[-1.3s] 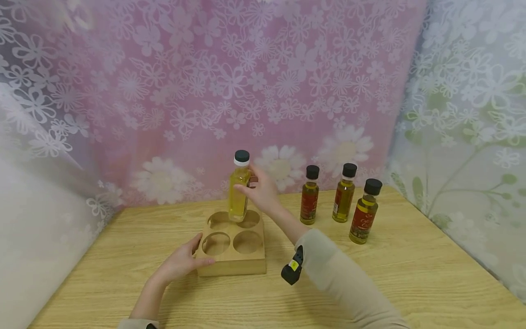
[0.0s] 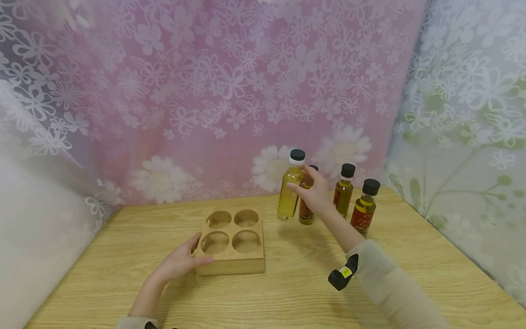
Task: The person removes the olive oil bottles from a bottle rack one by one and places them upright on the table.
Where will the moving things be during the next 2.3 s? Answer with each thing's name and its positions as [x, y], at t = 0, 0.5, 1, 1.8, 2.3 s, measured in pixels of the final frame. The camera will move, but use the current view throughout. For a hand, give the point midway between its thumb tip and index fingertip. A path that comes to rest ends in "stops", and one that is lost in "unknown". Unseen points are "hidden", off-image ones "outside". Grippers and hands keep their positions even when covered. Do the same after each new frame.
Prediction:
clear olive oil bottle with white-ringed dark cap: [291, 186] [306, 193] [315, 201] [327, 212] [327, 212]
right hand: [299, 174] [313, 180] [323, 187] [336, 197] [334, 198]

